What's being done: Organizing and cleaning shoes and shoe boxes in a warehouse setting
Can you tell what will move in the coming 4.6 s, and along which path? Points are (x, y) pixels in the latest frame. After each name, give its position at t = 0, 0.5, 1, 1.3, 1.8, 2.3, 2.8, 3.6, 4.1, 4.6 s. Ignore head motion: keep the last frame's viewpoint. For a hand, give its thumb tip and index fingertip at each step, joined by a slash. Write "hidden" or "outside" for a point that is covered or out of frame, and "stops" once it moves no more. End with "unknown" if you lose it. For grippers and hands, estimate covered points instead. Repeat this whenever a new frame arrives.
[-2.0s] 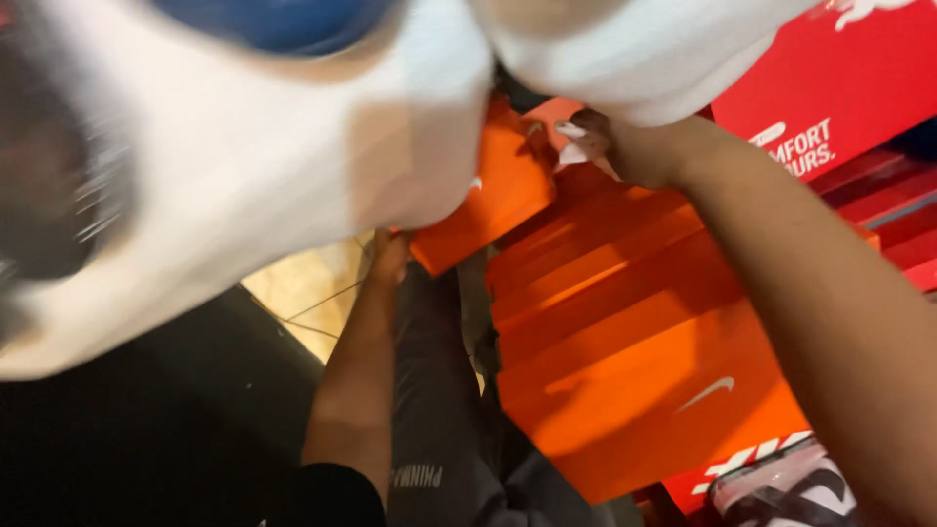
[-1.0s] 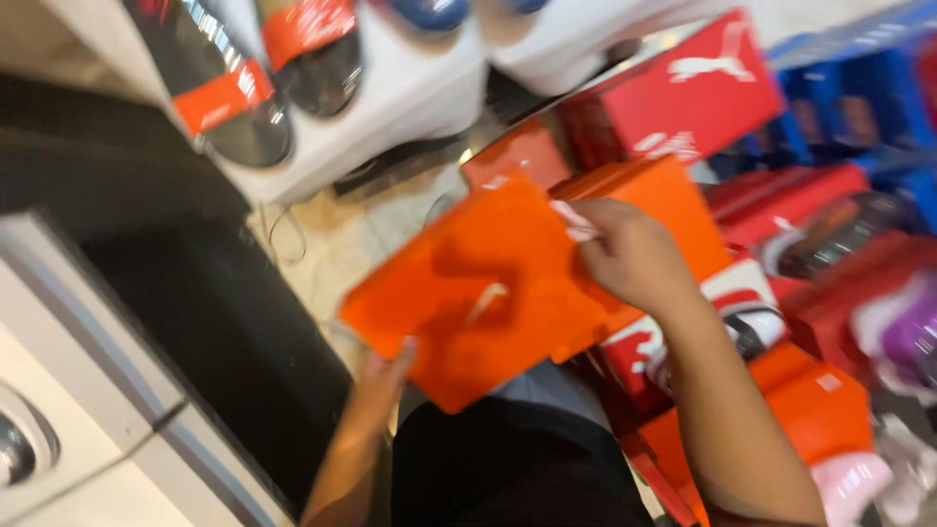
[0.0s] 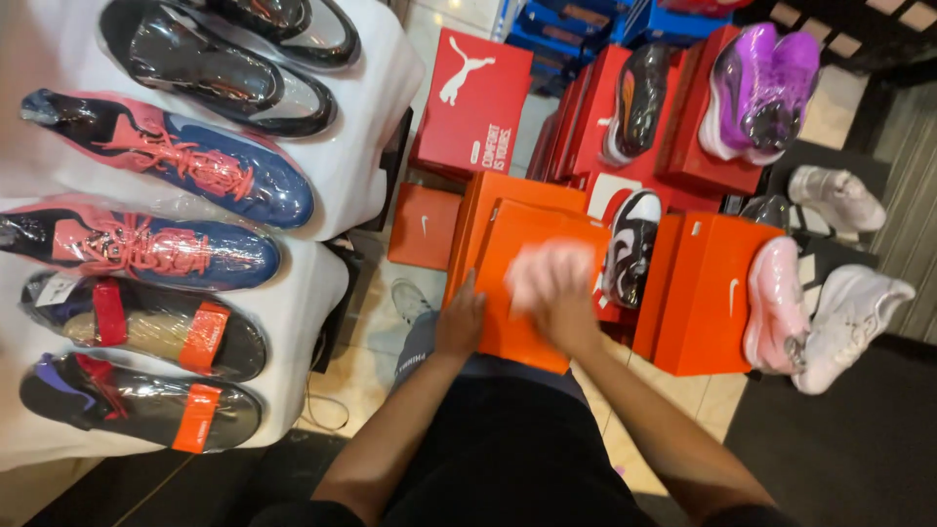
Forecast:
bright orange Nike shoe box: (536, 285) (523, 285) (528, 282) (537, 280) (543, 281) (541, 272) (549, 281) (546, 282) (540, 285) (567, 297)
pink cleaning cloth: (548, 274) (570, 232) (563, 201) (540, 278) (569, 282) (590, 336) (490, 371) (489, 269) (480, 296) (591, 296)
left hand: (482, 296)/(474, 270) (483, 294)/(476, 270) (477, 293)/(471, 266) (481, 293)/(477, 266) (489, 292)/(484, 267) (490, 288)/(480, 261) (497, 292)/(487, 262) (496, 269)/(484, 242) (495, 286)/(479, 271) (599, 290)/(605, 268)
right hand: (528, 303)/(526, 268) (540, 255)/(551, 219) (551, 208)/(548, 194) (532, 302)/(518, 277) (556, 315)/(547, 285) (594, 337)/(598, 332) (522, 358)/(497, 358) (538, 317)/(603, 271) (537, 312)/(601, 271) (585, 381)/(636, 321)

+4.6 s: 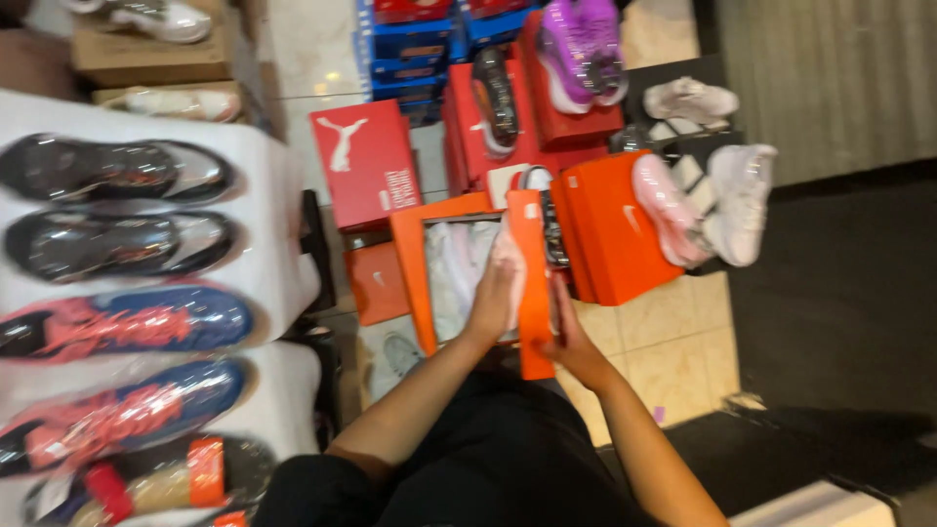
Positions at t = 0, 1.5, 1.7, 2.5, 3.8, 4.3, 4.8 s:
bright orange Nike shoe box: (490, 281) (502, 279) (508, 269) (511, 277) (445, 285) (456, 285) (449, 281)
pink cleaning cloth: (508, 271) (561, 217) (586, 288) (485, 321) (384, 350) (421, 367) (382, 392)
left hand: (509, 264)/(510, 244) (588, 245)/(580, 212) (595, 319)/(606, 287) (445, 329)/(467, 316) (361, 332)/(375, 322) (428, 334)/(435, 329) (370, 364)/(383, 361)
right hand: (533, 341)/(558, 273) (614, 327)/(594, 288) (623, 320)/(601, 276) (595, 337)/(592, 277) (414, 349)/(427, 288) (425, 350)/(436, 284) (424, 328)/(423, 286)

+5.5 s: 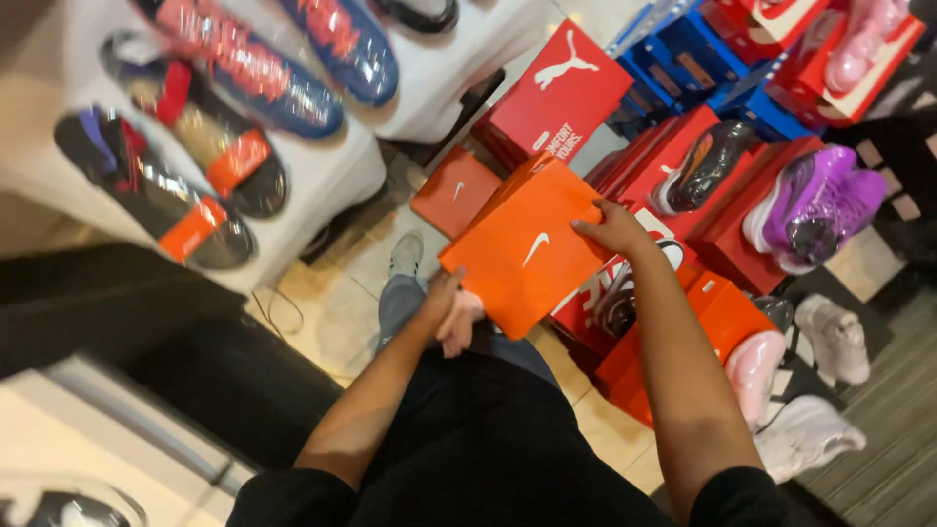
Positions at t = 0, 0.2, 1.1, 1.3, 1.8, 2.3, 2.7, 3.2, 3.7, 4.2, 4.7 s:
bright orange Nike shoe box: (530, 249) (521, 267) (324, 321) (332, 313) (330, 298) (321, 314) (322, 310) (336, 296) stops
lighter orange Nike shoe box: (455, 192) (455, 192) (455, 192) (455, 192) (455, 192) (455, 192) (455, 192) (455, 192) (455, 192) (436, 201) (422, 210)
pink cleaning cloth: (460, 321) (448, 328) (366, 377) (365, 358) (354, 338) (341, 347) (340, 345) (351, 331) (355, 328) (345, 332) (401, 256)
left hand: (470, 262)/(467, 263) (455, 278)/(455, 276) (339, 358)/(327, 371) (347, 339)/(340, 352) (348, 321)/(338, 330) (329, 329)/(318, 335) (330, 329)/(318, 334) (341, 313)/(330, 318) (339, 309)/(328, 318) (336, 310)/(320, 317) (395, 238)/(386, 241)
right hand: (574, 225)/(595, 206) (562, 243)/(584, 220) (385, 318)/(396, 283) (386, 308)/(396, 279) (375, 286)/(375, 261) (358, 300)/(354, 272) (363, 292)/(357, 267) (376, 277)/(372, 252) (395, 235)/(393, 218) (411, 224)/(420, 199) (435, 202)/(450, 185)

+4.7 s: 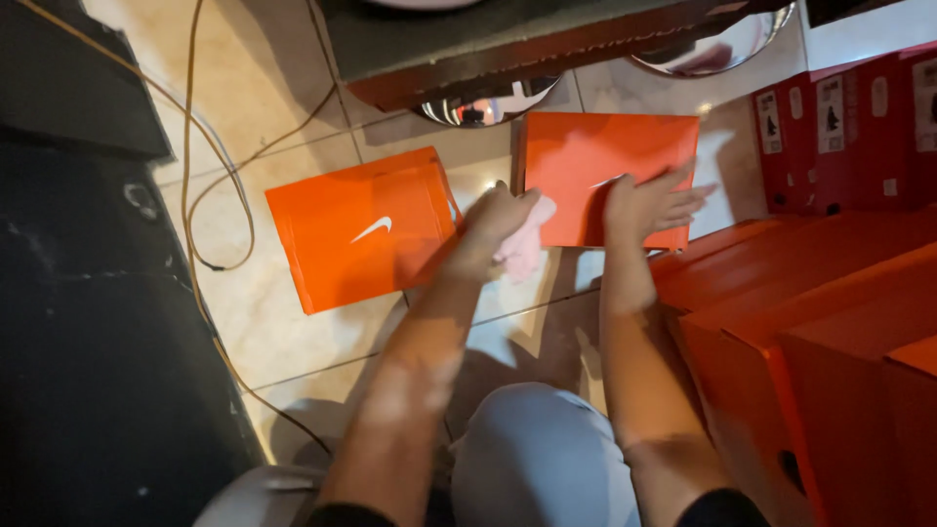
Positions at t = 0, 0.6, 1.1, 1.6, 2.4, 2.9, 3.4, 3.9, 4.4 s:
lighter orange Nike shoe box: (608, 179) (593, 160) (550, 159) (351, 223) (339, 242) (357, 232) (376, 232) (374, 235) (367, 231)
pink cleaning cloth: (524, 240) (505, 236) (453, 261) (290, 340) (340, 207) (350, 254) (266, 209) (282, 195) (362, 192)
left hand: (545, 198)/(505, 195) (520, 196)/(507, 201) (461, 205)/(456, 214) (293, 289)/(301, 280) (268, 236)/(246, 226) (279, 260)/(251, 242) (296, 258)/(269, 246) (295, 257)/(274, 242) (287, 255)/(265, 237)
right hand: (628, 181)/(688, 163) (639, 156)/(679, 153) (610, 144)/(655, 132) (437, 211)/(453, 174) (363, 253)/(364, 190) (346, 294)/(308, 260) (223, 205)/(259, 185) (249, 189)/(298, 187) (345, 229)/(343, 217)

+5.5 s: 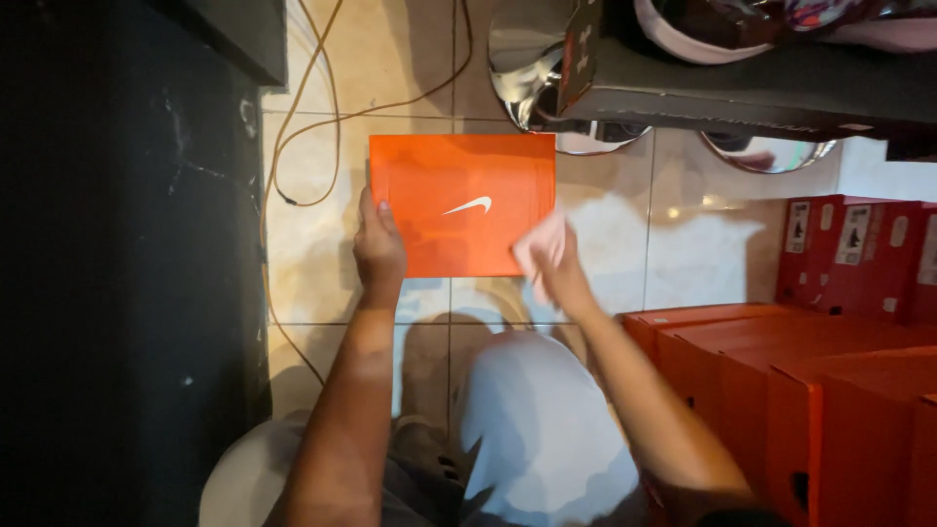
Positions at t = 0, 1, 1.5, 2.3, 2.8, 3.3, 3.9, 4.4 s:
lighter orange Nike shoe box: (463, 205) (441, 171) (473, 188) (494, 240) (486, 245) (479, 238) (456, 198) (448, 235)
pink cleaning cloth: (540, 252) (512, 190) (487, 253) (366, 195) (381, 171) (383, 199) (358, 235) (287, 215)
left hand: (384, 207)/(370, 186) (395, 225)/(359, 220) (403, 215)/(373, 198) (373, 210)/(358, 186) (411, 156)/(410, 159) (406, 187)/(395, 184) (376, 218)/(354, 206) (245, 196)/(228, 184)
right hand: (527, 239)/(561, 211) (509, 183)/(491, 192) (498, 268)/(487, 240) (498, 256)/(530, 178) (489, 257)/(521, 178) (478, 247)/(509, 169) (453, 190)/(488, 123) (499, 232)/(511, 169)

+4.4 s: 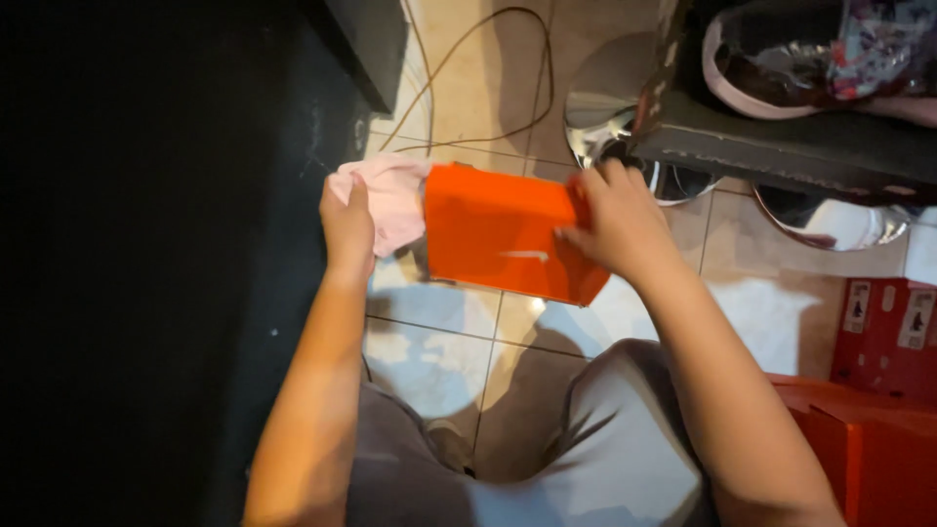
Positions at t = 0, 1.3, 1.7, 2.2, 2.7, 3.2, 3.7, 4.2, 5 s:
lighter orange Nike shoe box: (515, 234) (508, 277) (508, 288) (514, 293) (509, 298) (505, 294) (503, 289) (501, 285) (512, 231)
pink cleaning cloth: (387, 199) (497, 264) (519, 305) (491, 300) (530, 338) (547, 355) (495, 362) (456, 324) (598, 294)
left hand: (361, 177)/(348, 168) (502, 287)/(485, 236) (472, 297)/(481, 271) (430, 274)/(429, 260) (424, 281)/(430, 262) (416, 279)/(420, 257) (411, 279)/(416, 255) (413, 275)/(418, 253) (456, 213)/(439, 203)
right hand: (561, 238)/(579, 186) (498, 370)/(493, 298) (514, 299)/(527, 280) (494, 345)/(483, 304) (537, 348)/(520, 334) (541, 373)/(520, 339) (506, 379)/(468, 356) (493, 328)/(459, 314) (593, 246)/(600, 240)

